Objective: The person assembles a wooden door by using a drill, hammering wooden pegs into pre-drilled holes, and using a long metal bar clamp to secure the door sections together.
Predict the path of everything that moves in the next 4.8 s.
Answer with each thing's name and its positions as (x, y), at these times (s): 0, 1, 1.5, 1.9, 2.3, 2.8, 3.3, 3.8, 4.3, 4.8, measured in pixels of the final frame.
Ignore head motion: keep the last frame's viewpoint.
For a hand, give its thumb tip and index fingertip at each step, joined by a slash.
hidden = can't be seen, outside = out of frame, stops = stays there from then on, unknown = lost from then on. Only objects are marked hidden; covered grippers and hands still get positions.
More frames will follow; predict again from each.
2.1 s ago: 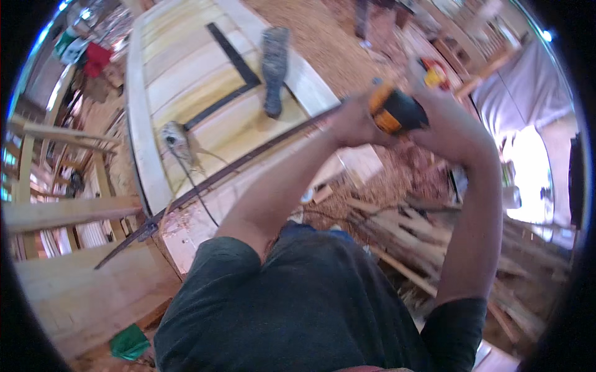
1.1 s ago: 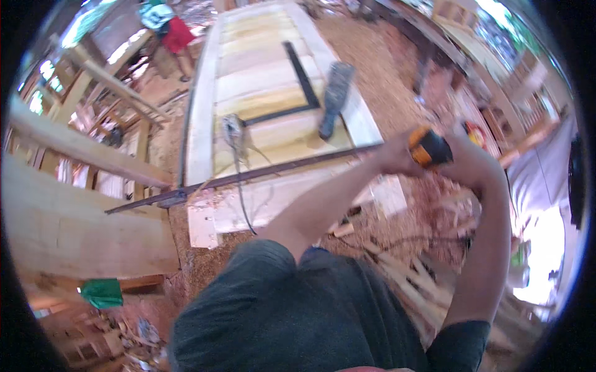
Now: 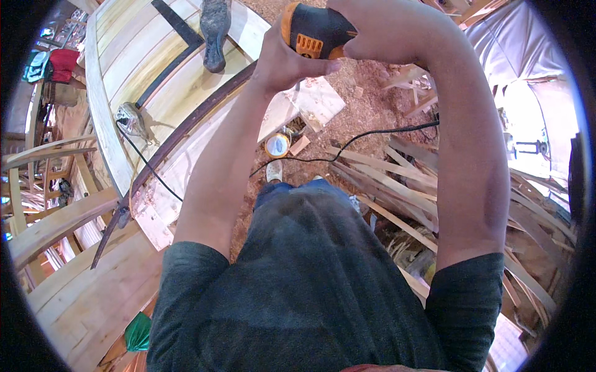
orange and black corded drill: (315, 33) (316, 41) (329, 26) (332, 29) (318, 48) (326, 46) outside (40, 76) (62, 82) (96, 85)
left hand: (340, 71)/(329, 40) (336, 71)/(325, 36) (349, 62)/(329, 19) (352, 61)/(336, 23) (340, 77)/(319, 42) (345, 67)/(315, 28) unknown
right hand: (370, 51)/(365, 37) (358, 54)/(344, 31) (371, 37)/(345, 0) (383, 40)/(375, 25) (349, 55)/(329, 30) (361, 50)/(339, 24) (430, 113)/(429, 56) (291, 139)/(295, 125) outside (288, 60)/(281, 44)

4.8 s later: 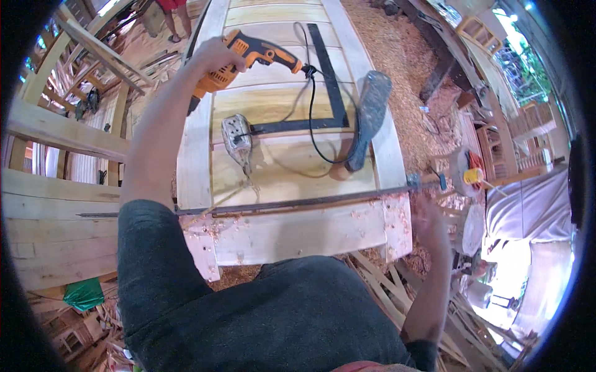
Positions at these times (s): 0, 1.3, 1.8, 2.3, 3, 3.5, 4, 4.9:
orange and black corded drill: (226, 67) (233, 87) stops
green tin can of pegs with foil lid: (339, 218) (339, 218) (339, 218) (339, 218) (342, 220) (377, 284) (385, 310) (334, 298)
left hand: (240, 67)/(228, 58) (246, 86)/(232, 77) (359, 188)/(363, 177) (338, 269)/(331, 274) (334, 223)/(336, 226) (353, 285)/(347, 286) (379, 312)/(375, 308) (307, 293)/(308, 273)
right hand: (417, 219)/(418, 201) (394, 267)/(395, 258) (360, 297)/(364, 292) (323, 302)/(322, 300) (313, 294)/(310, 294) (372, 295)/(373, 292) (366, 306)/(371, 298) (381, 329)/(389, 306)

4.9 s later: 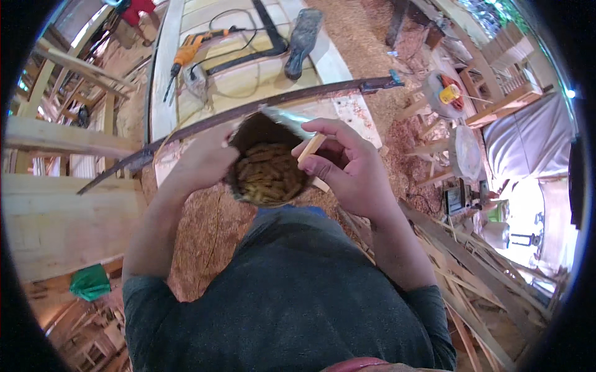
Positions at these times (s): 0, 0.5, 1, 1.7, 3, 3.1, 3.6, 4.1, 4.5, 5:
green tin can of pegs with foil lid: (268, 163) (220, 134) (228, 140) stops
small wooden peg: (312, 147) (329, 138) (407, 170) (423, 85) (345, 51) (342, 45) (328, 5) outside outside (370, 12)
left hand: (232, 151)/(236, 137) (188, 121)/(183, 114) (413, 183)/(417, 170) (424, 88)/(424, 83) (350, 52)/(346, 55) (346, 47)/(341, 50) (332, 5)/(328, 8) (361, 22)/(360, 25) outside (384, 35)/(383, 40)
right hand: (309, 161)/(305, 126) (324, 145)/(331, 128) (405, 184)/(410, 175) (441, 145)/(440, 145) (418, 32)/(416, 32) (406, 21)/(404, 21) outside outside outside outside

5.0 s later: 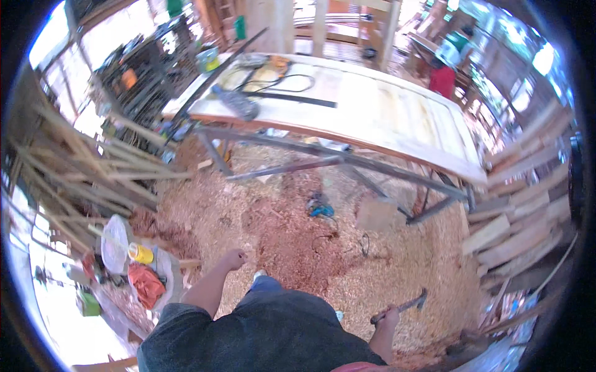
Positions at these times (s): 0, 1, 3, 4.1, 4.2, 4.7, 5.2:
small wooden peg: (257, 220) (139, 162) hidden (175, 102) stops
claw hammer with wooden handle: (405, 305) (202, 94) (143, 69) (181, 89) (164, 67) (156, 69) (155, 77)
left hand: (248, 262)/(244, 258) (139, 158)/(141, 157) (188, 97)/(192, 95) (196, 124)/(198, 129) stops
right hand: (391, 304)/(388, 308) (218, 119)/(220, 118) (161, 88)/(161, 89) (168, 105)/(168, 108) (166, 86)/(165, 89) (164, 89)/(166, 88) (165, 97)/(165, 98)

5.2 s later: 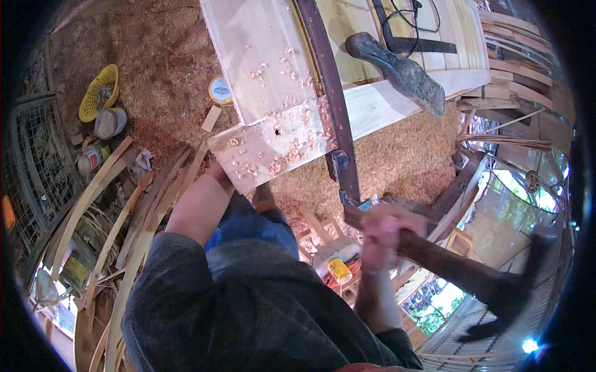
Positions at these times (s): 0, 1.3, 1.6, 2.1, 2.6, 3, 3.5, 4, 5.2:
claw hammer with wooden handle: (452, 265) (335, 172) (435, 196) (337, 171) (336, 168) (319, 164) (320, 170) (318, 190) (305, 173)
left hand: (248, 116)/(267, 124) (248, 106)/(266, 115) (247, 110)/(265, 119) (247, 113)/(265, 120) (237, 118)/(251, 124) (147, 159)/(153, 165) unknown
right hand: (370, 215)/(373, 215) (314, 208)/(320, 210) (360, 217)/(367, 216) (313, 211)/(319, 212) (319, 207)/(325, 207) (311, 193)/(318, 192) (305, 206)/(313, 208) (284, 225)/(291, 234) (277, 201)/(286, 209)

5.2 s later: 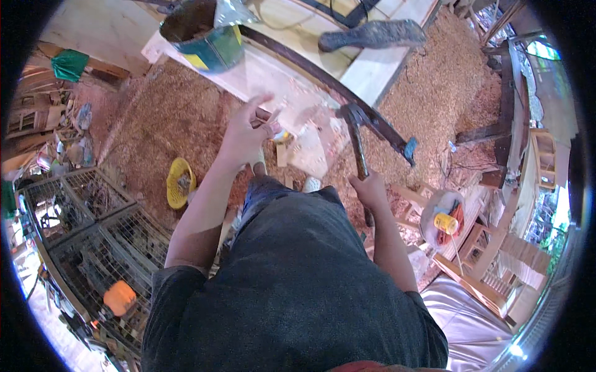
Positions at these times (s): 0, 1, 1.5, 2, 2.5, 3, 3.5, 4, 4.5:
small wooden peg: (273, 117) (316, 123) (321, 116) (319, 127) (319, 127) (319, 127) (319, 127) hidden hidden
claw hammer with wooden handle: (359, 149) (372, 179) (357, 162) (409, 178) (390, 182) (389, 177) (380, 170) (356, 164) (370, 161)
left hand: (277, 123)/(274, 108) (313, 121)/(316, 111) (315, 130)/(320, 121) (261, 129)/(274, 131) (285, 120)/(314, 131) (282, 122)/(313, 127) (292, 122)/(315, 123) (290, 120)/(314, 123) (284, 121)/(315, 127)
right hand: (350, 178)/(362, 183) (366, 214)/(374, 214) (350, 191)/(359, 193) (369, 195)/(373, 196) (360, 198)/(366, 201) (357, 198)/(365, 201) (359, 197)/(365, 199) (351, 194)/(360, 194) (354, 199)/(361, 202)

